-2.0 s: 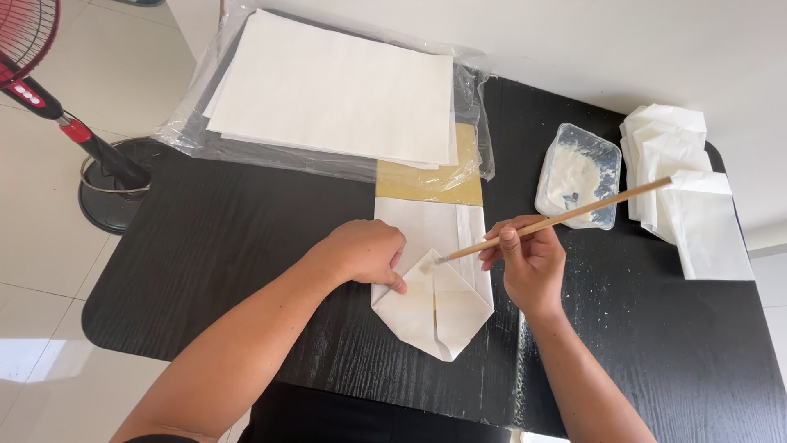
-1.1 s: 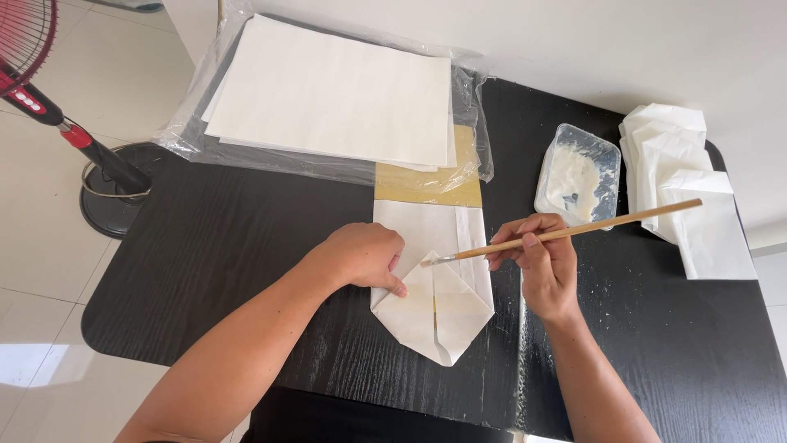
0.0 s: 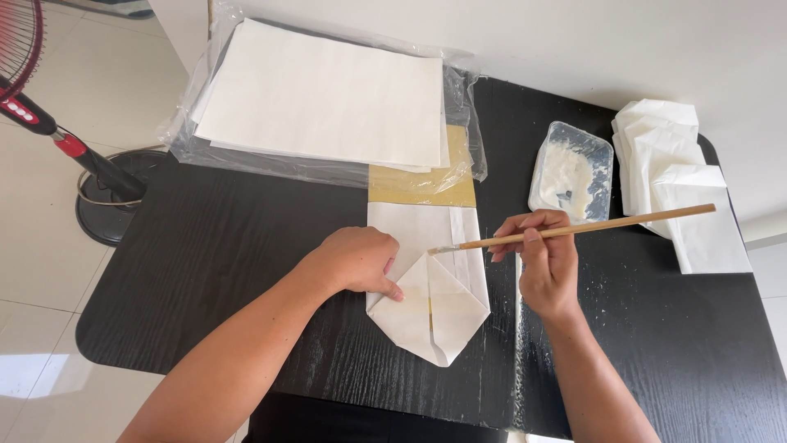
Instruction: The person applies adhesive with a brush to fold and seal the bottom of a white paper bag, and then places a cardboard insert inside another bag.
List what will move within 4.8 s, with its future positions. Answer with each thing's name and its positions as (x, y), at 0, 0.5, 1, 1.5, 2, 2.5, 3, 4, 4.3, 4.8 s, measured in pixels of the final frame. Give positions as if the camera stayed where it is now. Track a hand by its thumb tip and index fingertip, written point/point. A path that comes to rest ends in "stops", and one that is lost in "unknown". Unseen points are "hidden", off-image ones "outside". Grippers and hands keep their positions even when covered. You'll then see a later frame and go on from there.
long wooden glue brush: (571, 230) (575, 233) (579, 234) (567, 233) (583, 234) (569, 232) (591, 235) (578, 246) (563, 246) (553, 248)
right hand: (534, 229)/(524, 228) (533, 234)/(523, 230) (534, 236)/(526, 231) (526, 238)/(516, 231) (537, 237)/(529, 232) (526, 243)/(516, 235) (542, 243)/(531, 238) (516, 249)/(505, 235) (506, 250)/(498, 239) (501, 247)/(495, 244)

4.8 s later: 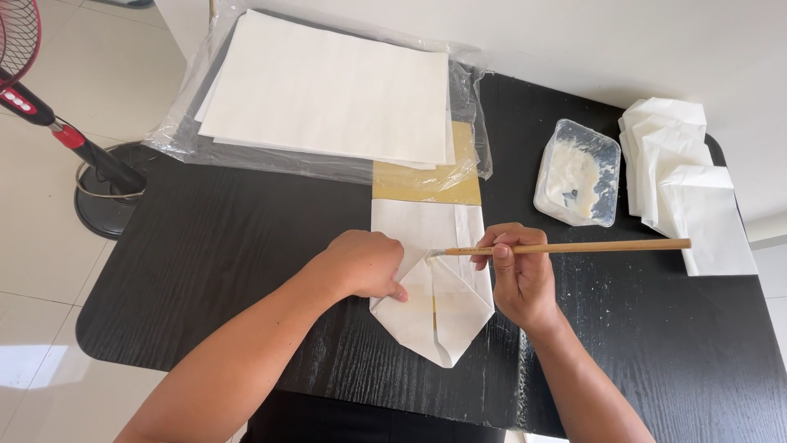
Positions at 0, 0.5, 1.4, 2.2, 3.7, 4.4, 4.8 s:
long wooden glue brush: (559, 247) (564, 236) (584, 228) (571, 226) (563, 229) (572, 225) (576, 228)
right hand: (506, 245)/(499, 242) (524, 241)/(519, 240) (539, 225)/(534, 226) (527, 226)/(526, 230) (507, 234)/(512, 238) (521, 234)/(523, 239) (519, 235)/(525, 241)

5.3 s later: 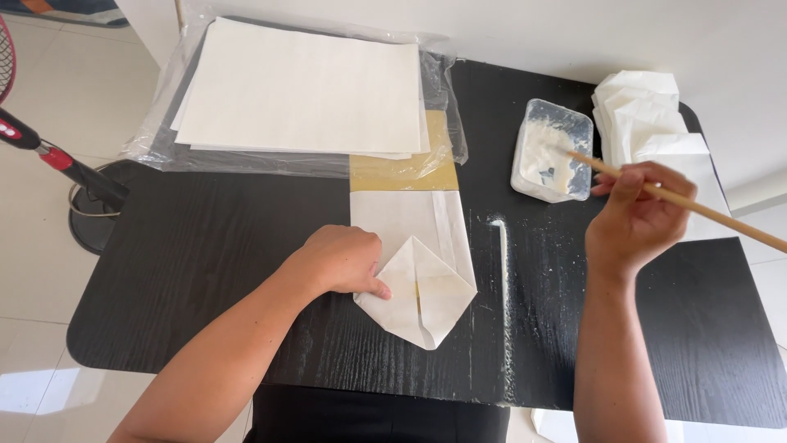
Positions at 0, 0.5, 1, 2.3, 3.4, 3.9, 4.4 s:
long wooden glue brush: (670, 197) (610, 180) (567, 201) (553, 206) stops
white paper bag with cardboard insert: (412, 263) (415, 254) (415, 239) (409, 247) stops
left hand: (386, 299)/(353, 286) (392, 288)/(370, 276) (399, 280)/(367, 253) (387, 266)/(381, 250) (396, 347)/(394, 282) (407, 297)/(397, 277) (403, 282)/(393, 279)
right hand: (639, 168)/(640, 173) (584, 161)/(589, 159) (565, 231)/(550, 183) (433, 274)/(429, 232) (422, 347)/(422, 278) (417, 297)/(419, 275) (507, 271)/(508, 279)

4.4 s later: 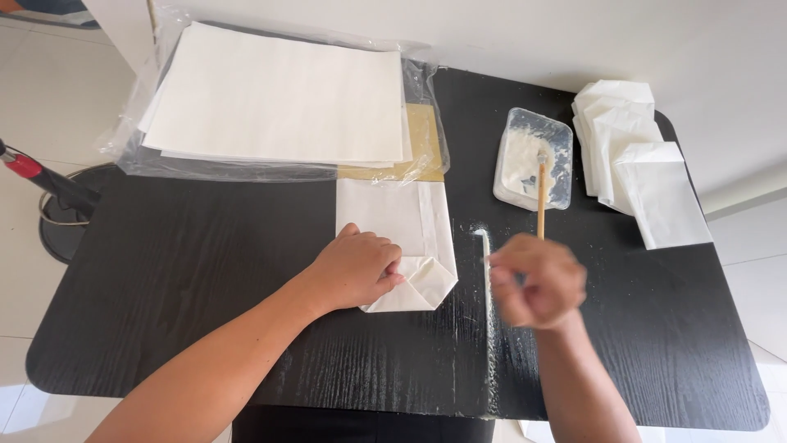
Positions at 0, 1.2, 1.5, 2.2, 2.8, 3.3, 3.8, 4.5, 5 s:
long wooden glue brush: (542, 197) (617, 185) (630, 185) (691, 192) (549, 239) (522, 239) (566, 235) (534, 230) (505, 240)
left hand: (395, 281)/(385, 278) (406, 328)/(421, 280) (406, 312)/(424, 269) (407, 329)/(415, 267) stops
right hand: (497, 268)/(498, 275) (616, 173)/(599, 178) (627, 175)/(609, 181) (670, 181)/(647, 182) (500, 255)/(483, 265) (476, 263)/(462, 279) (516, 251)/(496, 265) (496, 252)/(476, 272) (470, 267)/(459, 288)

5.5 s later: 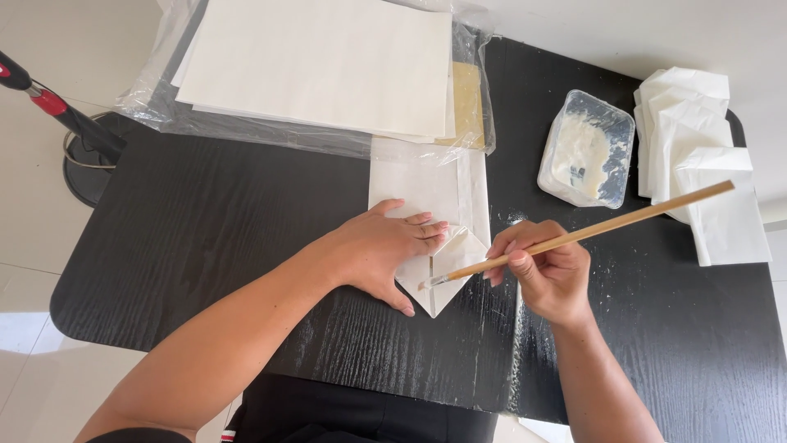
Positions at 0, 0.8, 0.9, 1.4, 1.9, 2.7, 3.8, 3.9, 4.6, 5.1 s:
long wooden glue brush: (577, 235) (570, 239) (588, 234) (576, 228) (635, 247) (626, 284) (617, 266) (614, 274) (565, 271) (618, 262)
left hand: (411, 317)/(438, 243) (409, 321)/(438, 242) (410, 320)/(436, 241) (414, 316)/(437, 242) (414, 315)/(437, 240) (411, 319)/(437, 242) (409, 322)/(437, 242) (408, 323)/(437, 241) (402, 326)/(438, 242) (403, 332)/(437, 242)
right hand: (509, 250)/(509, 256) (495, 251)/(499, 262) (516, 245)/(513, 256) (511, 240)/(508, 253) (551, 248)/(530, 263) (547, 275)/(529, 285) (555, 269)/(536, 282) (553, 271)/(534, 280) (507, 274)/(495, 285) (556, 270)/(542, 288)

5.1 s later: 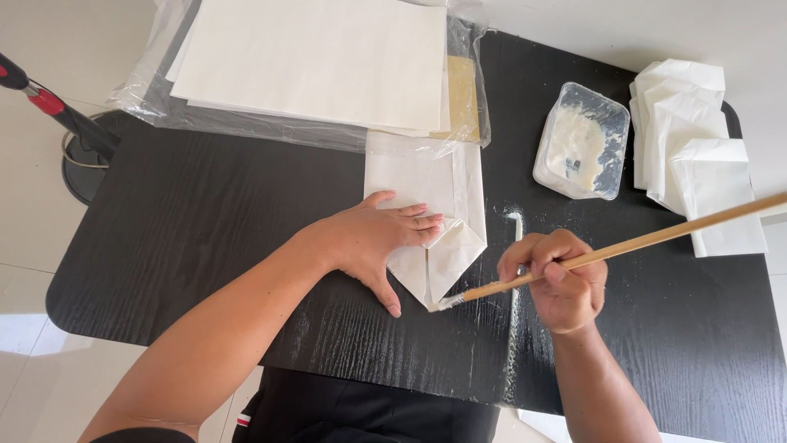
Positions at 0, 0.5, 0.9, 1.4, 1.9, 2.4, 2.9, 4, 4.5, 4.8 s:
long wooden glue brush: (612, 251) (552, 243) (573, 245) (577, 247) (547, 242) (559, 258) (560, 259) (562, 225) (543, 235) (552, 232)
left hand: (400, 324)/(434, 235) (400, 329)/(433, 233) (400, 331)/(433, 232) (400, 329)/(431, 230) (410, 324)/(432, 232) (423, 313)/(433, 233) (429, 302)/(432, 234) (442, 253)/(435, 233) (439, 230)/(436, 238) (440, 230)/(437, 236)
right hand: (552, 260)/(538, 278) (503, 255)/(492, 266) (520, 245)/(507, 260) (519, 254)/(505, 265) (503, 260)/(492, 276) (497, 263)/(488, 278) (496, 265)/(483, 280) (517, 230)/(501, 246) (493, 238)/(480, 250) (499, 238)/(486, 251)

